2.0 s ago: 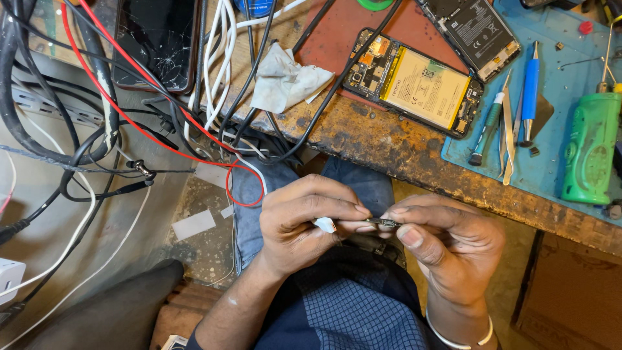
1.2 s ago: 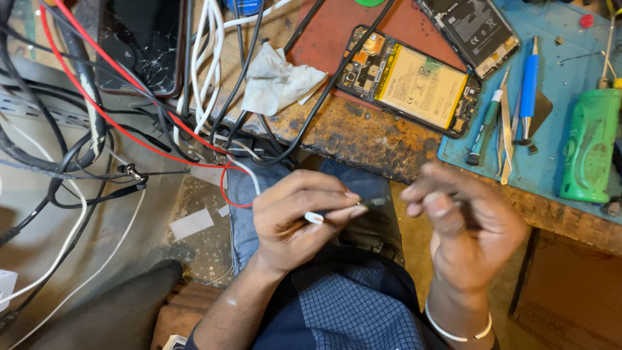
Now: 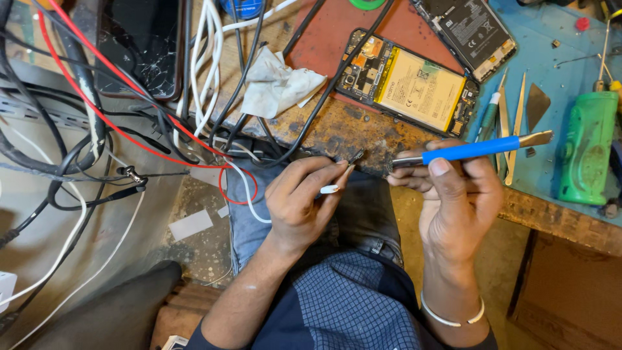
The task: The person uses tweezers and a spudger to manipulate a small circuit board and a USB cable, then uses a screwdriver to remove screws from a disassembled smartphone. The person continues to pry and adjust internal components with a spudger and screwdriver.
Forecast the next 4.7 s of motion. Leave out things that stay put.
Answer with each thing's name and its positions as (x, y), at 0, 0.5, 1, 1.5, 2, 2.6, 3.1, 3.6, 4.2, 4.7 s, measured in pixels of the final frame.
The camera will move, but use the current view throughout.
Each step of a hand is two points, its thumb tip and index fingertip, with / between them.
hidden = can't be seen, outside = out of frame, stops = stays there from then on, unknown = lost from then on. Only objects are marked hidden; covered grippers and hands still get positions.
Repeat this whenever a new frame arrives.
blue double-ended brush: (471, 151) (410, 173) (416, 157) (408, 166) (402, 162) (411, 157) (408, 156) (406, 158) (406, 153) (407, 148)
right hand: (438, 163)/(434, 145) (374, 167)/(401, 151) (374, 162)/(396, 143) (372, 161)/(395, 147) (371, 162)/(392, 148) (371, 158)/(391, 141) (369, 159)/(391, 142) (370, 159)/(389, 144) (365, 161)/(384, 143) (364, 161)/(381, 143)

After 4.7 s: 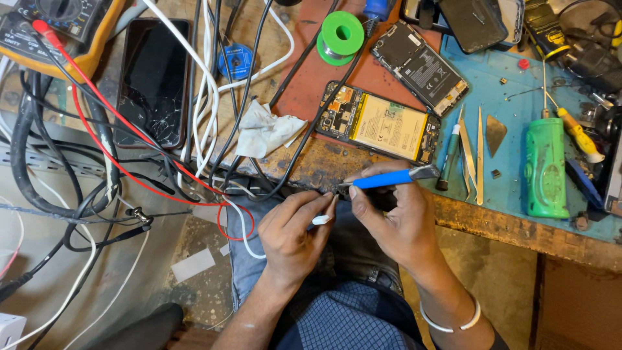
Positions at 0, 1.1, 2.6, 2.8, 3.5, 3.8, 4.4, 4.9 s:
small black circuit board: (341, 191) (339, 189) (325, 185) (327, 168) (328, 165) (330, 171) (319, 180) (323, 207)
white USB cable: (243, 231) (242, 232) (243, 215) (244, 215) (241, 213) (240, 217) (225, 206) (222, 208)
blue double-ended brush: (383, 180) (378, 182) (525, 206) (505, 204) (501, 211) (497, 210) (511, 142) (496, 140)
left hand: (333, 206)/(327, 195) (330, 204)/(324, 196) (323, 191)/(316, 181) (318, 179)/(311, 171) (319, 177)/(313, 167) (319, 181)/(314, 171) (311, 193)/(305, 180) (309, 218)/(304, 206)
right hand: (350, 193)/(363, 176) (346, 195)/(361, 178) (477, 189)/(506, 188) (461, 186)/(489, 187) (466, 178)/(496, 185) (475, 180)/(499, 184) (497, 151)/(513, 145) (529, 170)/(535, 160)

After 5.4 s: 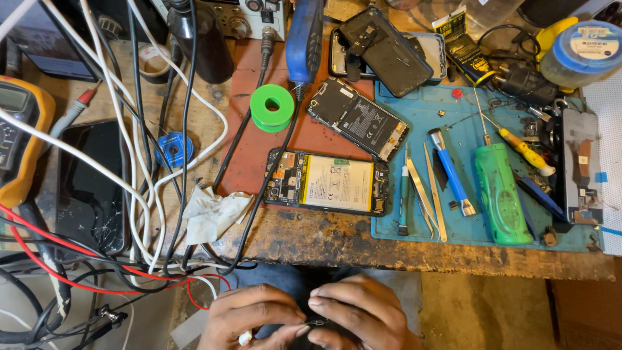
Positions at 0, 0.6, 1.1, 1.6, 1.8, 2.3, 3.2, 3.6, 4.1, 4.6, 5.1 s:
small black circuit board: (316, 323) (358, 242) (331, 226) (336, 232) (338, 233) (336, 236) (301, 223) (312, 226) (313, 226) (316, 228) (311, 229)
white USB cable: (211, 286) (240, 318) (191, 302) stops
left hand: (299, 330)/(293, 318) (293, 330)/(294, 271) (308, 238)/(309, 221) (312, 241)/(315, 224) (313, 244)/(316, 225) (313, 249)/(315, 231) (282, 234)/(273, 223) (291, 240)/(286, 224) (291, 240)/(290, 222) (293, 243)/(292, 224) (293, 246)/(286, 227)
right hand: (314, 334)/(320, 304) (365, 250)/(376, 234) (348, 232)/(349, 216) (354, 235)/(358, 222) (354, 237)/(358, 225) (358, 235)/(362, 223) (316, 224)/(321, 207) (328, 231)/(335, 218) (331, 233)/(340, 222) stops

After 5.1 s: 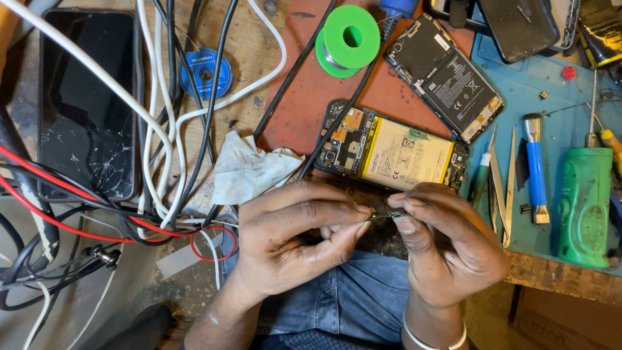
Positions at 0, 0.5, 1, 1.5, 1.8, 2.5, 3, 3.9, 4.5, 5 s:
small black circuit board: (387, 214) (387, 213) (381, 209) (380, 210) (381, 211) (383, 212) (384, 213) (284, 119) stops
opened phone with yellow battery: (392, 149) (392, 149) (392, 149) (392, 149) (392, 149) (392, 149) (392, 149) (392, 149) (380, 154) (369, 152)
left hand: (359, 228)/(357, 207) (357, 221)/(358, 200) (355, 222)/(354, 187) (354, 225)/(351, 189) (356, 224)/(351, 185) (359, 224)/(354, 192) (359, 227)/(355, 193) (278, 139)/(265, 85) (443, 217)/(431, 139) (398, 244)/(425, 178)
right hand: (399, 218)/(413, 209) (403, 225)/(417, 209) (400, 223)/(418, 204) (401, 226)/(417, 208) (402, 225)/(418, 211) (406, 231)/(422, 211) (408, 230)/(424, 215) (502, 220)/(506, 214) (504, 224)/(509, 218) (507, 224)/(510, 220)

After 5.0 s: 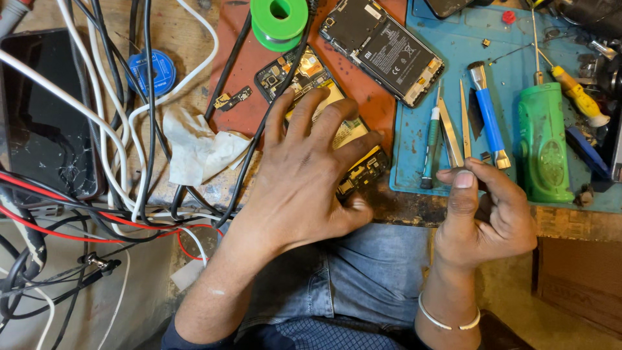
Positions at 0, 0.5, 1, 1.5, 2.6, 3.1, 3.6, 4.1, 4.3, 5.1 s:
blue double-ended brush: (489, 118) (489, 118) (489, 118) (489, 118) (489, 118) (489, 118) (488, 117) (537, 135) (499, 228) (412, 238)
opened phone with yellow battery: (323, 122) (319, 121) (322, 120) (335, 111) (371, 74) stops
opened phone with black battery: (382, 48) (382, 48) (382, 48) (384, 46) (411, 137) (328, 140) stops
left hand: (362, 204)/(377, 137) (348, 204)/(293, 131) (345, 200)/(298, 132) (342, 192)/(318, 132) (326, 131)/(326, 101) (265, 141)/(259, 99) (351, 211)/(327, 154) (348, 214)/(321, 151) (347, 213)/(322, 157) (348, 208)/(323, 160)
right hand: (467, 172)/(472, 168) (424, 174)/(442, 157) (363, 181)/(412, 127) (392, 107)/(451, 9) (413, 190)/(533, 148) (326, 191)/(388, 151) (495, 157)/(513, 144) (520, 173)/(548, 156) (503, 239)/(518, 227) (381, 217)/(395, 199)

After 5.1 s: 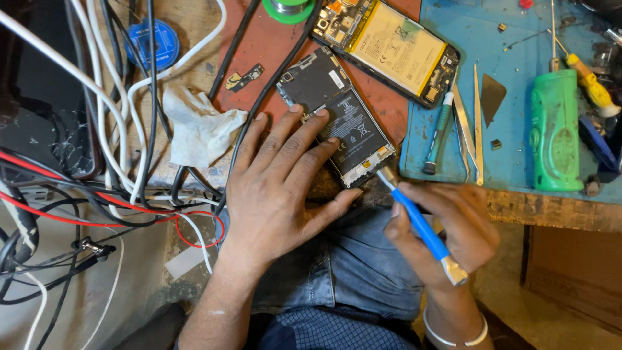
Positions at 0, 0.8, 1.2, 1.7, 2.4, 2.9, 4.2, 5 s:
blue double-ended brush: (421, 225) (397, 241) (399, 240) (395, 243) (393, 243) (420, 221) (398, 238) (423, 218)
left hand: (354, 193)/(330, 142) (353, 194)/(329, 142) (355, 203)/(333, 143) (356, 199)/(331, 141) (359, 200)/(333, 144) (358, 205)/(335, 145) (357, 201)/(332, 141) (333, 211)/(341, 141)
right hand: (388, 203)/(404, 184) (376, 217)/(389, 202) (378, 215)/(388, 198) (372, 213)/(382, 200) (383, 210)/(394, 193) (390, 194)/(401, 181) (372, 219)/(385, 203) (397, 195)/(410, 176)

